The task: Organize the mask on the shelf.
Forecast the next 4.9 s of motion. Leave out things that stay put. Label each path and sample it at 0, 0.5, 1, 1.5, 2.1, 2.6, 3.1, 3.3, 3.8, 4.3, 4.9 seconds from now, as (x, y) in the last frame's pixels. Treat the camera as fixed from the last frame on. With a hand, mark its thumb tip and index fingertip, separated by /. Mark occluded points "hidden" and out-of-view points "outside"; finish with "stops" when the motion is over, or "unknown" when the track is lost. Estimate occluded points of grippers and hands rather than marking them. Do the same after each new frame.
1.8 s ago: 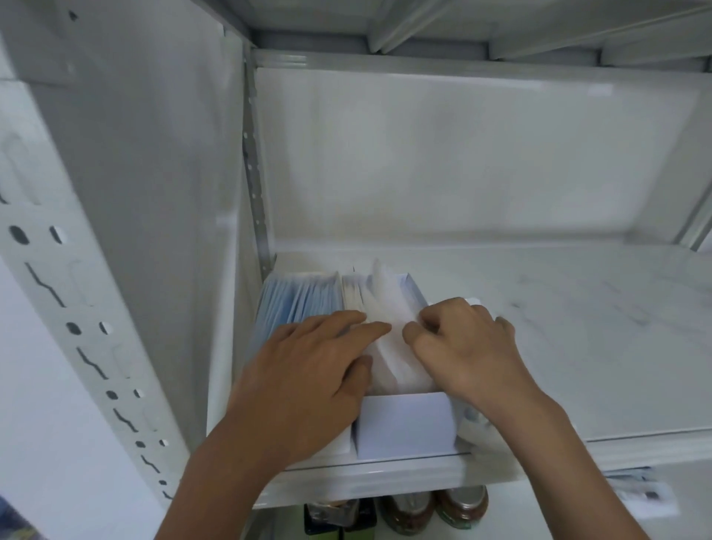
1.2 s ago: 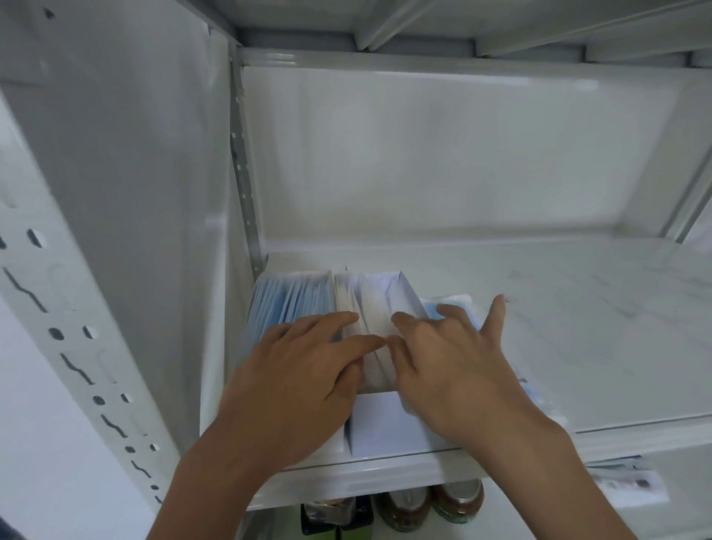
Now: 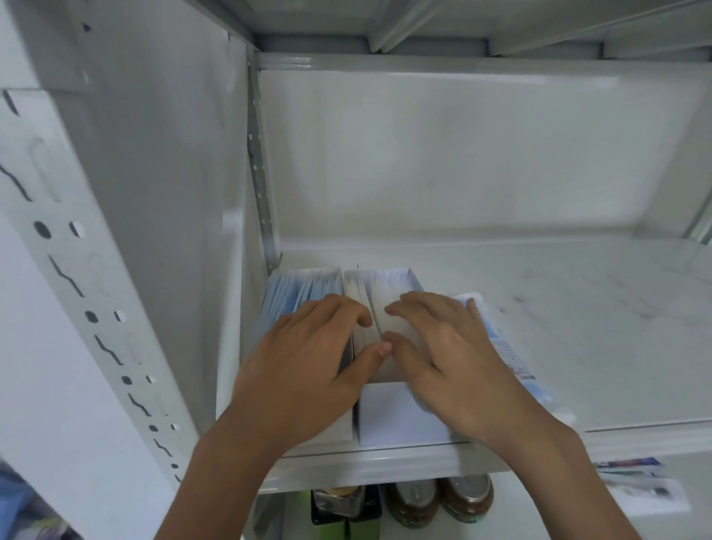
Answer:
box of blue masks: (303, 332) (308, 341) (305, 345) (303, 346) (309, 347) (303, 345) (298, 339) (295, 338) (290, 334) stops
left hand: (387, 340)/(372, 328) (318, 343)/(322, 355) (347, 347)/(334, 334) (351, 324)/(308, 357) (326, 334)/(315, 332) (326, 317)/(322, 291) (281, 344)/(291, 354) (275, 353)/(292, 340) (278, 357)/(295, 333) (285, 352)/(291, 334) (277, 352)/(292, 340)
right hand: (395, 333)/(383, 308) (397, 341)/(387, 353) (368, 332)/(354, 337) (371, 337)/(355, 337) (372, 338)/(358, 343) (350, 332)/(331, 318) (307, 345)/(303, 355) (296, 346)/(276, 332) (294, 352)/(278, 285) (301, 353)/(311, 348) (297, 357)/(298, 368)

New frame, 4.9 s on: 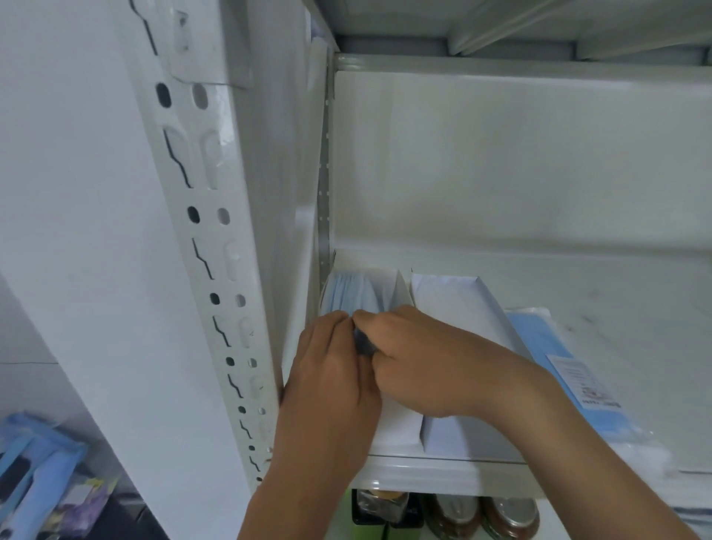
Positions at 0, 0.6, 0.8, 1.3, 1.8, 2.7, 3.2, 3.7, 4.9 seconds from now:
box of blue masks: (365, 336) (368, 341) (367, 340) (369, 342) (370, 339) (376, 339) (388, 347) (388, 344) (380, 336)
plastic pack of blue masks: (572, 381) (572, 381) (572, 381) (572, 381) (572, 381) (572, 381) (572, 381) (572, 381) (550, 378)
left hand: (356, 348)/(370, 338) (368, 341)/(359, 300) (354, 335)/(357, 296) (344, 357)/(352, 297) (372, 360)/(379, 335) (369, 367)/(385, 330) (385, 334)/(370, 292) (400, 331)/(397, 311) (452, 410)/(451, 415)
right hand: (379, 356)/(380, 367) (379, 338)/(364, 290) (349, 316)/(356, 279) (389, 322)/(381, 301) (374, 334)/(363, 298) (382, 349)/(363, 315) (504, 324)/(496, 300) (545, 297)/(509, 286) (536, 360)/(556, 338)

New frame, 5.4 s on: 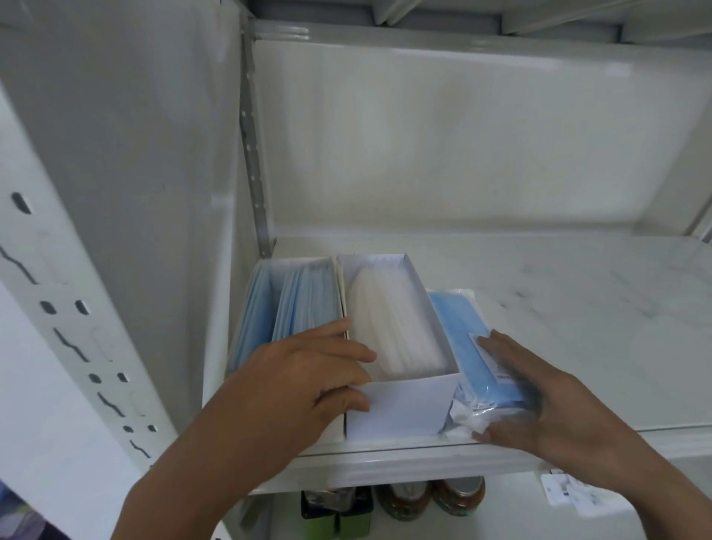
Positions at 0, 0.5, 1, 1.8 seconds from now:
left hand: (368, 404)/(369, 412) (369, 414)/(371, 406) (368, 414)/(365, 364) (340, 339)/(310, 314)
right hand: (477, 450)/(474, 340) (471, 439)/(474, 335) (472, 448)/(474, 335) (452, 383)/(461, 324)

